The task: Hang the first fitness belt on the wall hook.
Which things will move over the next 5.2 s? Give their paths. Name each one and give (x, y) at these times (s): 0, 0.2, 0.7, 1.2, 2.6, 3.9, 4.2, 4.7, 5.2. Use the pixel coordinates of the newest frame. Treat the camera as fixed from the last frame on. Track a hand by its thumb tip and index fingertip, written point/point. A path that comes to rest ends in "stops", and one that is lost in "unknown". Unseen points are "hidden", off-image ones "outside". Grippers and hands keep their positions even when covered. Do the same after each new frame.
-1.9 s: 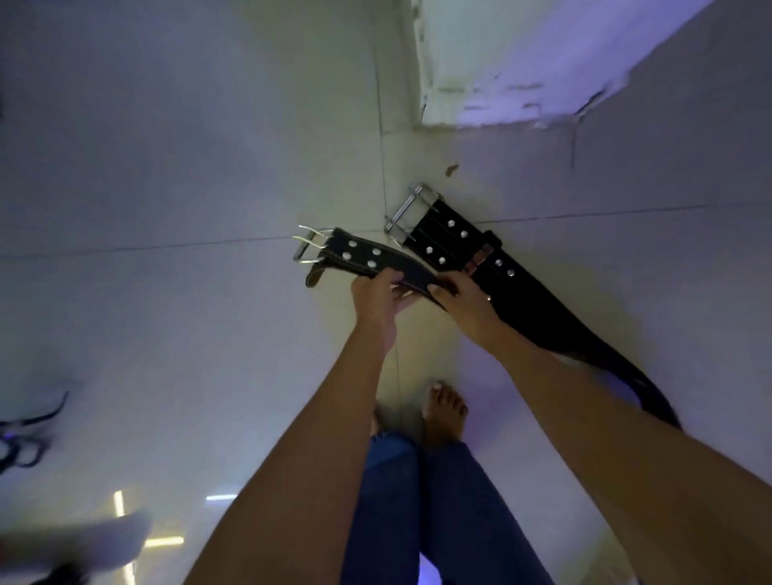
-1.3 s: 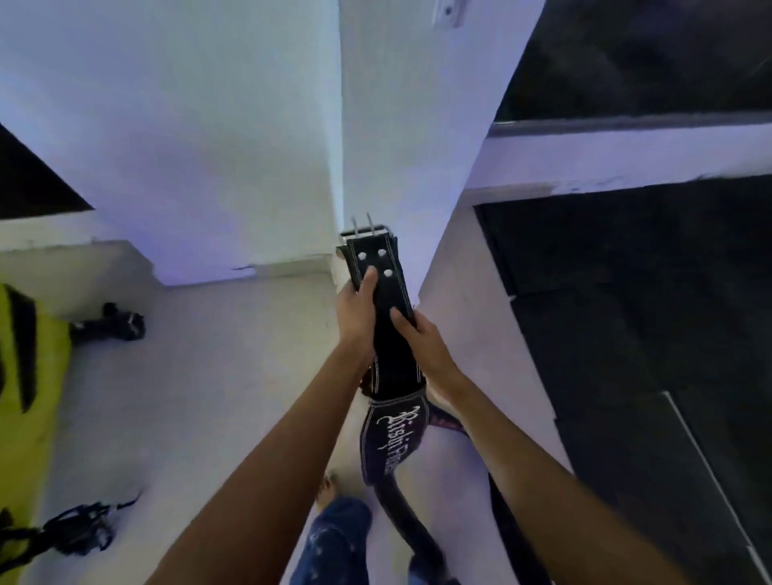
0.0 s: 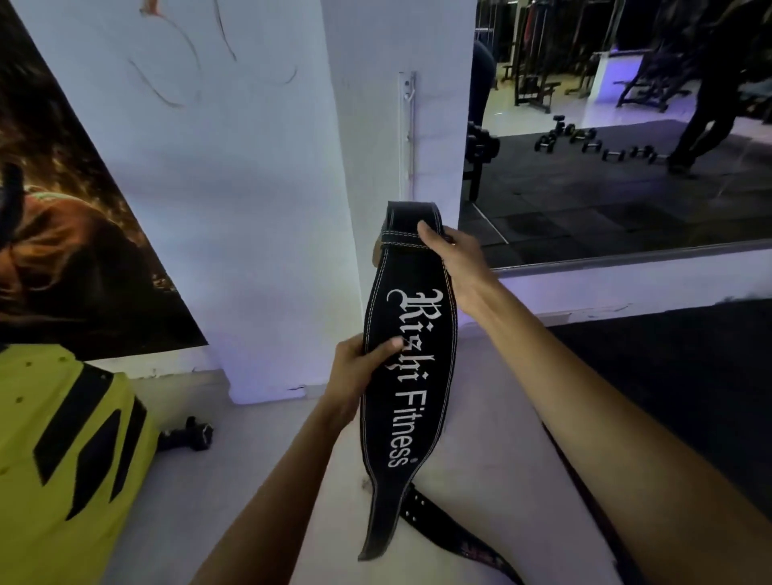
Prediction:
black Rishi Fitness belt: (410, 362) (408, 363) (416, 358) (417, 370) (428, 416) (405, 363) (418, 370) (414, 363) (376, 224)
left hand: (401, 346)/(405, 342) (400, 296)/(403, 295) (405, 284)/(407, 281) (352, 256)/(406, 283) (409, 221)/(417, 216) (406, 134)/(431, 179) (382, 142)/(427, 174) (374, 138)/(423, 168) (343, 6)/(388, 83)
right hand: (413, 227)/(411, 235) (403, 260)/(406, 255) (446, 274)/(417, 290) (411, 274)/(403, 285) (422, 199)/(453, 162) (411, 173)/(418, 139) (415, 115)/(414, 142) (425, 144)/(425, 122) (403, 11)/(393, 62)

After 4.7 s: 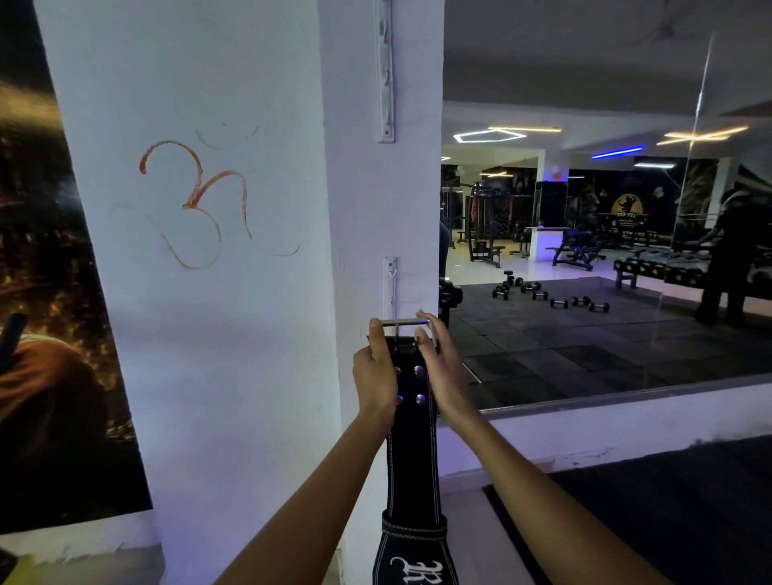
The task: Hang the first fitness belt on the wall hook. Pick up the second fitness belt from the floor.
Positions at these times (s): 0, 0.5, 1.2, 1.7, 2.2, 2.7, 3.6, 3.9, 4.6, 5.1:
black Rishi Fitness belt: (414, 531) (378, 392) (397, 195) (391, 199) (387, 241) (398, 267) (381, 207) (367, 207) (440, 290) (440, 290)
left hand: (376, 322)/(412, 342) (358, 243)/(385, 283) (365, 70)/(381, 103) (367, 89)/(362, 86) (385, 163)/(392, 156) (385, 192)/(371, 178) (388, 81)/(383, 96) (384, 160)/(387, 156) (390, 393)/(390, 392) outside
right hand: (415, 328)/(413, 311) (399, 249)/(389, 271) (402, 60)/(395, 98) (402, 72)/(398, 101) (391, 158)/(388, 154) (421, 178)/(413, 183) (388, 81)/(395, 90) (390, 131)/(390, 137) (415, 372)/(413, 372) outside

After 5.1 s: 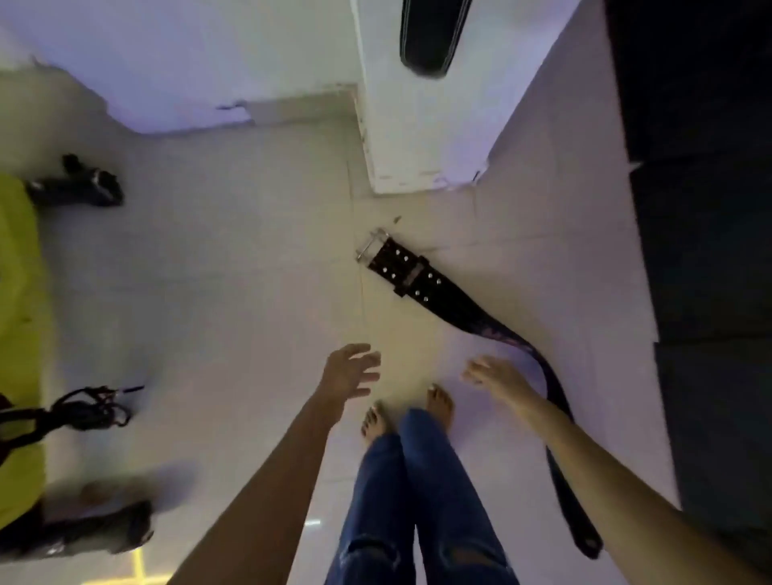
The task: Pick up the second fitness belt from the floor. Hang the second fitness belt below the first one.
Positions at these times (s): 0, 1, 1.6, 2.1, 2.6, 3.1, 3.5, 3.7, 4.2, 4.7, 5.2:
black USI fitness belt: (492, 329) (493, 374) hidden hidden hidden hidden hidden hidden hidden hidden hidden
left hand: (373, 357)/(373, 348) (438, 304)/(441, 297) unknown
right hand: (470, 369)/(464, 382) (477, 289)/(475, 313) unknown

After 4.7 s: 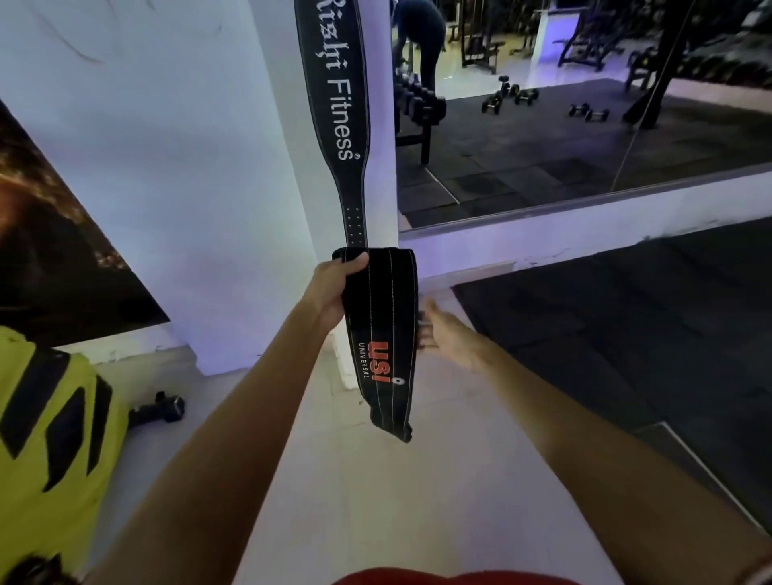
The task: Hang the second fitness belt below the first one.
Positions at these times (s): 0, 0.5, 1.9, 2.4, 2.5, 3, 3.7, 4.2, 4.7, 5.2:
black USI fitness belt: (382, 320) (381, 360) (382, 360) (403, 366) (402, 363) (400, 335) (394, 362) (357, 234) outside outside
left hand: (370, 261)/(378, 263) (372, 314)/(382, 319) (358, 209)/(339, 247) (363, 197)/(366, 185) (363, 200)/(356, 162) (354, 165)/(377, 194) (357, 173)/(372, 209) (280, 10)/(311, 65) outside outside
right hand: (417, 295)/(400, 319) (398, 237)/(378, 255) (420, 185)/(385, 220) (415, 170)/(393, 194) (416, 170)/(399, 176) (432, 147)/(407, 191) (388, 183)/(387, 186) (366, 3)/(367, 53) outside outside

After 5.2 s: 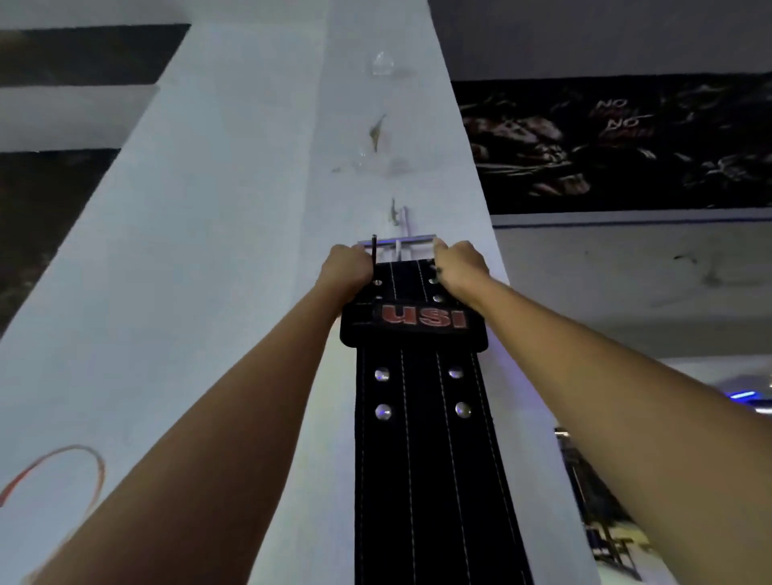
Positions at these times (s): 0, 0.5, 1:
black USI fitness belt: (432, 470) (439, 523) (434, 485)
left hand: (353, 254)/(351, 257) (363, 277)/(375, 289) (378, 262)/(366, 277)
right hand: (440, 235)/(445, 256) (429, 282)/(419, 281) (411, 252)/(446, 264)

